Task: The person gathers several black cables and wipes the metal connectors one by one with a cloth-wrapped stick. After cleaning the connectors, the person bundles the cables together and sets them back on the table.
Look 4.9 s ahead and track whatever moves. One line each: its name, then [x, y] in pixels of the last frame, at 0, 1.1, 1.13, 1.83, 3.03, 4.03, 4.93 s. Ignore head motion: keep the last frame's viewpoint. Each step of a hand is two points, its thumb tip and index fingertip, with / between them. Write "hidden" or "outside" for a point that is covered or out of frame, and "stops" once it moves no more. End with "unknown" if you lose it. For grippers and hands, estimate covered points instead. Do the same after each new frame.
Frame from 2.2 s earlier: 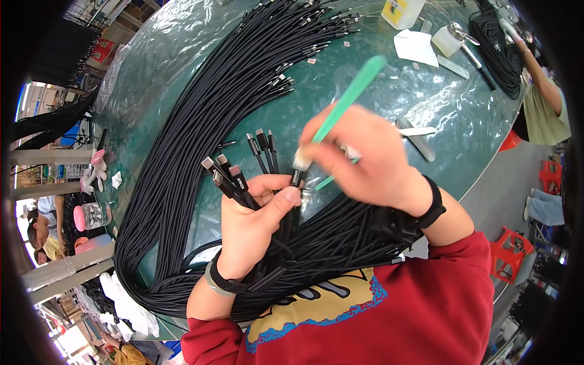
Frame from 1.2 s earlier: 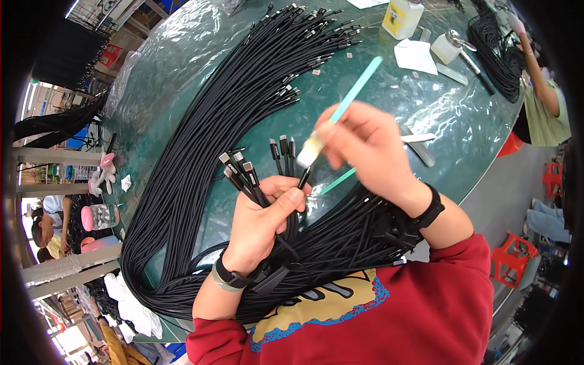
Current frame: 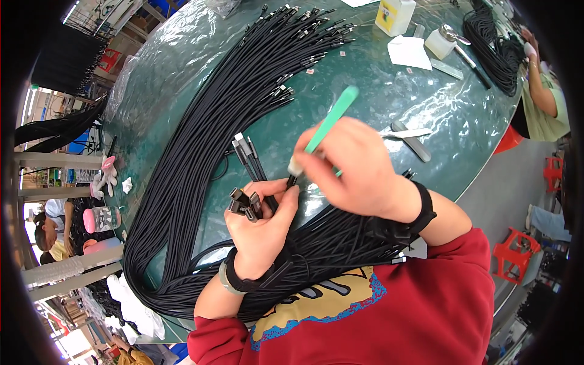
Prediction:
small bunch of black cables: [255, 201] [258, 184] [257, 186] [263, 230] [258, 198] [268, 189] [262, 184]
green stick with yellowish wrapped tip: [324, 130] [336, 83] [337, 82] [363, 96] stops
left hand: [293, 193]/[285, 188] [270, 176]/[289, 193] [270, 177]/[289, 194] [239, 178]/[254, 163] [270, 196]/[270, 185] [222, 177]/[241, 155] [262, 198]/[256, 174]
right hand: [307, 160]/[304, 160] [322, 117]/[324, 106] [332, 112]/[335, 103] [280, 149]/[266, 152] [271, 196]/[252, 186] [270, 196]/[268, 192] [272, 213]/[283, 214]

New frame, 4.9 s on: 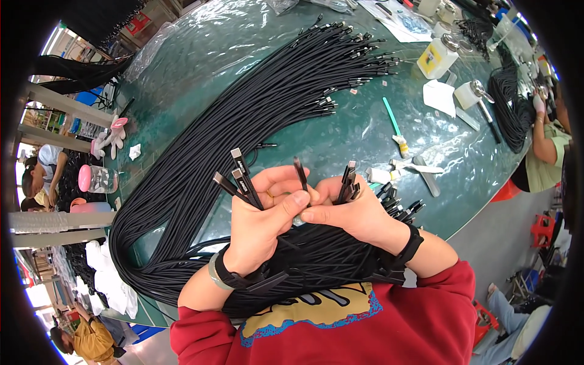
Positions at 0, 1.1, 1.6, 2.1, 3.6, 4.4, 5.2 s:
small bunch of black cables: [303, 184] [299, 188] [298, 189] [306, 192] [337, 195] [342, 188] [347, 200]
left hand: [305, 198]/[301, 174] [302, 185]/[305, 151] [300, 194]/[295, 171] [308, 208]/[304, 171] [304, 194]/[299, 165] [295, 179]/[305, 155] [307, 201]/[315, 180]
right hand: [304, 214]/[313, 217] [308, 203]/[307, 203] [308, 216]/[304, 214] [309, 226]/[312, 223] [305, 221]/[306, 213] [306, 204]/[312, 202] [309, 226]/[301, 225]

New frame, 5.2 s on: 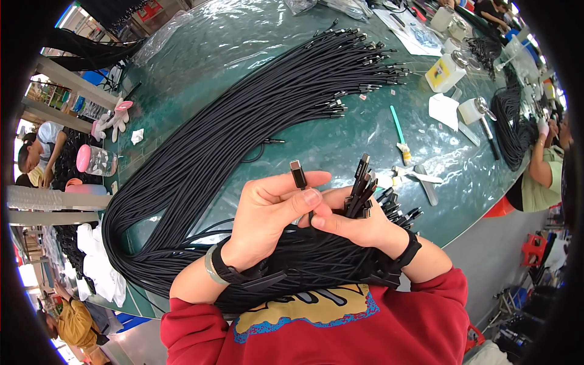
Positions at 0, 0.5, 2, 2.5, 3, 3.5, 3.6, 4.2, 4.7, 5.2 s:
small bunch of black cables: [354, 199] [355, 198] [340, 320] [341, 243] [326, 203] [318, 197] [316, 201] [315, 195] [317, 195] [315, 183]
green stick with white cloth: [381, 188] [381, 188] [381, 188] [381, 188] [393, 172] [411, 148] [414, 161] [409, 140] [413, 145] [420, 142]
left hand: [317, 196]/[324, 177] [309, 192]/[308, 164] [356, 269]/[363, 265] [363, 253]/[373, 247] [364, 203]/[365, 191] [353, 193]/[352, 179] [352, 193]/[351, 179] [348, 193]/[344, 181] [350, 191]/[345, 180] [340, 176]/[351, 183]
right hand: [315, 222]/[306, 221] [315, 219]/[310, 215] [349, 286]/[353, 258] [410, 184]/[409, 169] [384, 175]/[380, 167] [379, 173]/[384, 157] [374, 183]/[379, 164] [370, 170]/[377, 155] [372, 173]/[379, 159] [378, 166]/[384, 152]

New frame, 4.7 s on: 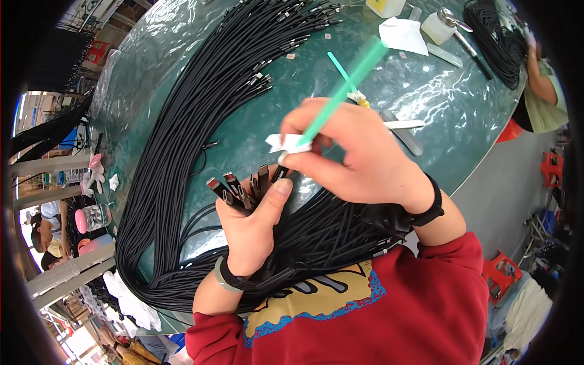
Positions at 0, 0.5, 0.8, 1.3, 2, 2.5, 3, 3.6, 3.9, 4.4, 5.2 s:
small bunch of black cables: [248, 197] [241, 186] [245, 183] [249, 183] [244, 181] [253, 181] [257, 180] [253, 188] [257, 190] [258, 187] [251, 184]
green stick with white cloth: [332, 102] [349, 93] [340, 102] [328, 100] [349, 110] [352, 97] [354, 93] [338, 106] [340, 97] [320, 99] [340, 108]
left hand: [283, 182]/[281, 166] [265, 169]/[286, 170] [269, 168]/[291, 172] [276, 168]/[295, 174] [266, 169]/[287, 185] [284, 170]/[296, 170] [281, 170]/[299, 161] [286, 178]/[298, 167] [291, 178]/[303, 170] [289, 177]/[302, 170] [291, 178]/[293, 163]
right hand: [294, 157]/[292, 138] [304, 143]/[304, 123] [293, 151]/[292, 131] [296, 151]/[295, 132] [295, 160]/[291, 145] [299, 154]/[296, 134] [307, 136]/[309, 116] [297, 151]/[295, 134] [300, 147]/[301, 131] [299, 152]/[299, 139] [298, 154]/[295, 138]

